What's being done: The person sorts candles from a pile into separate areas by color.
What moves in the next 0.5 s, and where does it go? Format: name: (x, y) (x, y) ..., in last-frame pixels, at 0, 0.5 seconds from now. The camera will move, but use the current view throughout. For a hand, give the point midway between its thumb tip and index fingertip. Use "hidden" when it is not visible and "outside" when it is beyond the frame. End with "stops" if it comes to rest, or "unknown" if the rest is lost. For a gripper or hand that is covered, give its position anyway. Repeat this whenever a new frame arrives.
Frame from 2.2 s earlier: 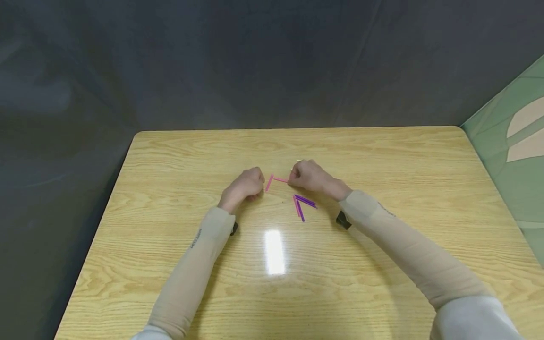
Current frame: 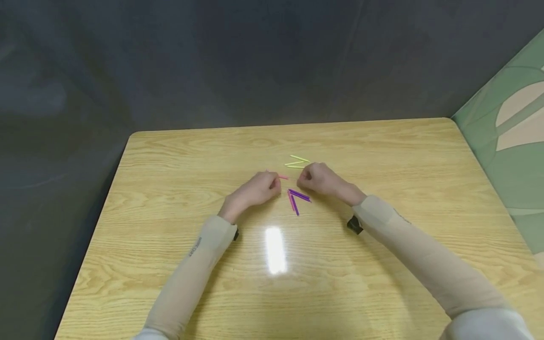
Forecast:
left hand: (284, 189) (297, 194)

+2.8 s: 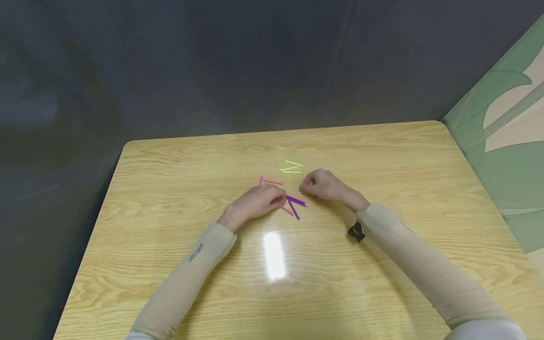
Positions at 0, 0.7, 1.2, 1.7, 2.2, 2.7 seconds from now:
pink candle: (286, 210) (283, 205) (278, 194) (274, 188) stops
left hand: (288, 205) (286, 202) (279, 193) (275, 185) stops

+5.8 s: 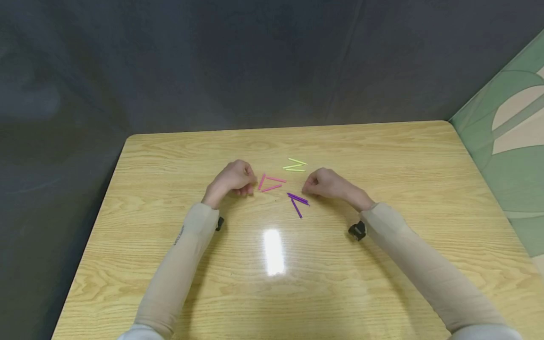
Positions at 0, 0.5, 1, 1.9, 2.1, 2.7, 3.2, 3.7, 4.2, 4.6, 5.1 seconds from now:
purple candle: (297, 208) (297, 208) (295, 204) (293, 206) (292, 207) (290, 209) (292, 207) (294, 203) (305, 194) (315, 187) (325, 178)
left hand: (261, 181) (258, 185) (259, 186) (264, 185) (265, 185) (264, 197) stops
right hand: (311, 192) (310, 201) (303, 212) (303, 214) (303, 215) (302, 216) (308, 217) (309, 211) (315, 204) (327, 196) (336, 189)

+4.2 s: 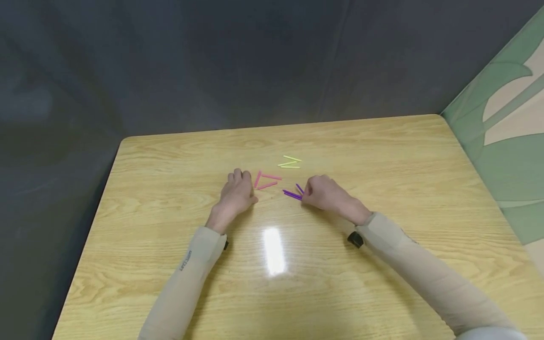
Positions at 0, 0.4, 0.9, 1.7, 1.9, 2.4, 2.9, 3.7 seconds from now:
purple candle: (301, 191) (311, 183) (320, 174) (331, 173) stops
left hand: (260, 195) (260, 194) (260, 195) (260, 195) (261, 195) (261, 195) (262, 194) (282, 181)
right hand: (311, 200) (322, 192) (331, 185) (340, 182) stops

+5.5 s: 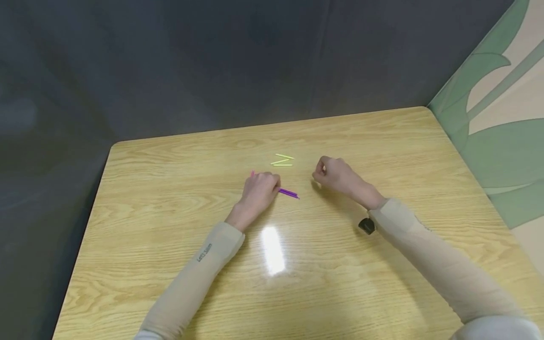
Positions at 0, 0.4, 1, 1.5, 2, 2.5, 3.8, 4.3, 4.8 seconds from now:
purple candle: (288, 192) (288, 190) (286, 189) (286, 189) (287, 190) (287, 189) (305, 174) (314, 171) (324, 165)
right hand: (324, 174) (317, 179) (301, 189) (303, 188) (302, 190) (305, 194) (322, 183) (330, 180) (339, 173)

